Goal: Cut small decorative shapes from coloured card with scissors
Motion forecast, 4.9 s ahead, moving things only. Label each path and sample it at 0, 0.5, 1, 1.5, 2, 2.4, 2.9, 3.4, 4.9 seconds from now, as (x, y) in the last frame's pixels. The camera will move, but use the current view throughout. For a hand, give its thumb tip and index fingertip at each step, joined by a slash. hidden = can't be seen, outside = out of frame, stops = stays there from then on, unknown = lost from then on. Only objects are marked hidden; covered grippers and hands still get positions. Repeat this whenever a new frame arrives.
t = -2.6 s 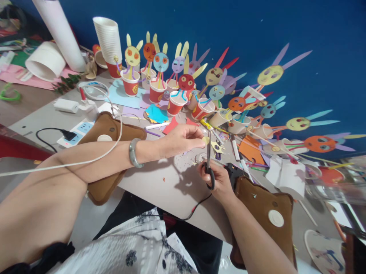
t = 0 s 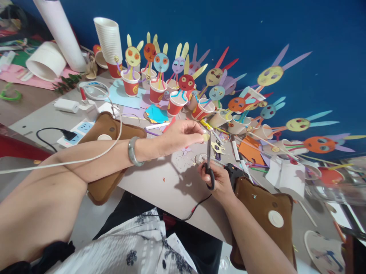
black-handled scissors: (209, 161) (209, 161) (209, 161) (209, 161) (209, 161) (208, 163) (207, 162) (207, 162) (216, 157)
left hand: (204, 139)/(202, 138) (204, 136)/(201, 137) (211, 139)/(203, 139) (205, 138)/(201, 137) (205, 137)/(199, 136) (203, 139)/(198, 139) (202, 141)/(195, 140) (202, 141)/(196, 140) (168, 151)/(173, 151)
right hand: (202, 176)/(203, 178) (202, 177)/(203, 178) (202, 176)/(202, 177) (202, 176)/(202, 178) (201, 175)/(204, 178) (203, 178)/(204, 180) (203, 178)/(205, 180) (202, 178)/(204, 180) (209, 169)/(207, 174)

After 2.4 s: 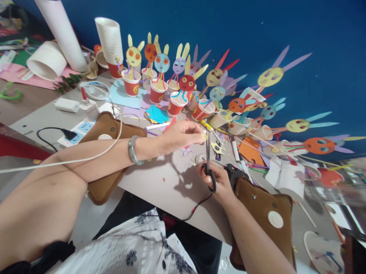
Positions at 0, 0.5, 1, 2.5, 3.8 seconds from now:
black-handled scissors: (208, 163) (207, 163) (207, 163) (216, 158) (214, 156)
left hand: (203, 139)/(199, 140) (203, 141)/(195, 140) (202, 141)/(196, 141) (168, 152)/(173, 151) (145, 153)/(150, 156)
right hand: (203, 178)/(205, 180) (203, 178)/(205, 181) (202, 178)/(204, 181) (210, 170)/(207, 174) (208, 168)/(205, 172)

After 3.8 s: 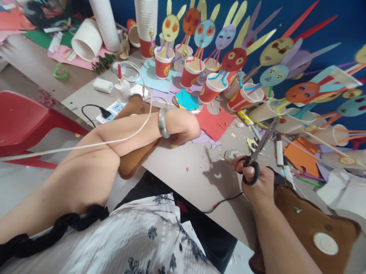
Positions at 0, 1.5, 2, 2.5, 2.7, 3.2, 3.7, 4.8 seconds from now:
right hand: (245, 167)/(238, 171) (243, 163)/(237, 170) (245, 165)/(237, 169) (245, 165)/(239, 171) (244, 164)/(238, 169) (244, 163)/(237, 168) (244, 160)/(237, 167) (244, 157)/(240, 166)

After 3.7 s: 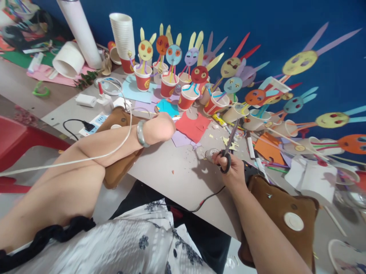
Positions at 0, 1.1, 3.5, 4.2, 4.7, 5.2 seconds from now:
black-handled scissors: (228, 150) (230, 148) (244, 151) (239, 144) (245, 149) (248, 154)
light purple card sheet: (182, 139) (182, 139) (182, 139) (194, 149) (222, 141) (221, 141)
left hand: (159, 136)/(163, 139) (165, 132)/(167, 140) (183, 133)/(181, 136) (181, 142)/(180, 145) (205, 138)/(200, 140) (209, 139)/(212, 140)
right hand: (219, 157)/(216, 164) (219, 154)/(218, 163) (227, 149)/(235, 147) (224, 146)/(234, 148) (230, 147)/(223, 151) (222, 153)/(226, 158)

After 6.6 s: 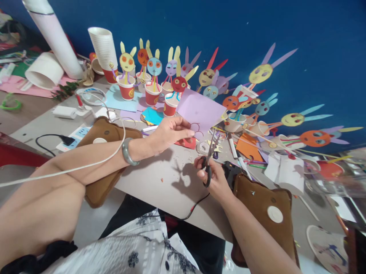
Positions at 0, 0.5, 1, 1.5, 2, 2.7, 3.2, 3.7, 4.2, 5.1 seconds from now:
light purple card sheet: (201, 113) (204, 116) (207, 119) (207, 119) (207, 120) (203, 114) (203, 111) (206, 116) (207, 120) (207, 121)
left hand: (196, 133)/(191, 130) (198, 140)/(193, 134) (197, 142)/(192, 136) (196, 144)/(192, 137) (196, 145)/(192, 138) (195, 137)/(192, 131) (193, 134)/(192, 128) (195, 141)/(193, 134) stops
right hand: (195, 169)/(198, 168) (194, 172)/(198, 175) (197, 173)/(200, 177) (198, 173)/(200, 176) (198, 171)/(199, 176) (200, 161)/(196, 165) (198, 169)/(198, 168) (196, 174)/(200, 177) stops

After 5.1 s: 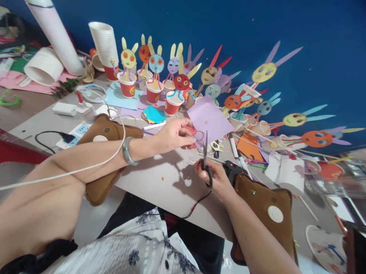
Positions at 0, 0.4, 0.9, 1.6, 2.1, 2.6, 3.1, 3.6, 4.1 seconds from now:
light purple card sheet: (210, 120) (212, 120) (210, 122) (209, 120) (211, 136) (210, 140) (210, 140) (214, 139) (209, 140)
left hand: (197, 141)/(195, 132) (196, 142)/(194, 133) (196, 142)/(195, 133) (196, 139)/(194, 134) (191, 148)/(198, 136) (187, 148)/(198, 132) (189, 127)/(194, 125) (190, 146)/(184, 145) (186, 141)/(184, 144)
right hand: (199, 171)/(201, 175) (198, 171)/(202, 175) (199, 170)/(202, 175) (194, 169)/(199, 175) (194, 169)/(199, 175) (194, 172)/(199, 176) (198, 165)/(204, 175) (198, 164)/(203, 175) (195, 162)/(199, 175)

